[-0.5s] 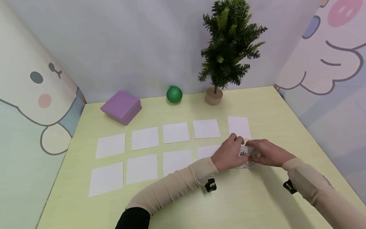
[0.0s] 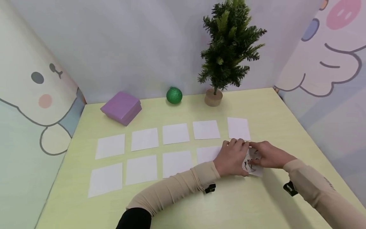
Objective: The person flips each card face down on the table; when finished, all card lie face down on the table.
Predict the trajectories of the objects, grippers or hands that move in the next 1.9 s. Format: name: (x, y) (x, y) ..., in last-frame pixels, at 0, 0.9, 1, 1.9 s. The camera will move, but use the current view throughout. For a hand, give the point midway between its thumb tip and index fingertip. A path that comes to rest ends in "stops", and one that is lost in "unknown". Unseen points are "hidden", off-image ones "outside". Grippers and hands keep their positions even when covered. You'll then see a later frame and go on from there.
white card with black calligraphy: (252, 162) (255, 167) (258, 166) (259, 156)
left hand: (250, 161) (254, 156) (254, 157) (253, 149)
right hand: (249, 156) (255, 150) (253, 150) (270, 159)

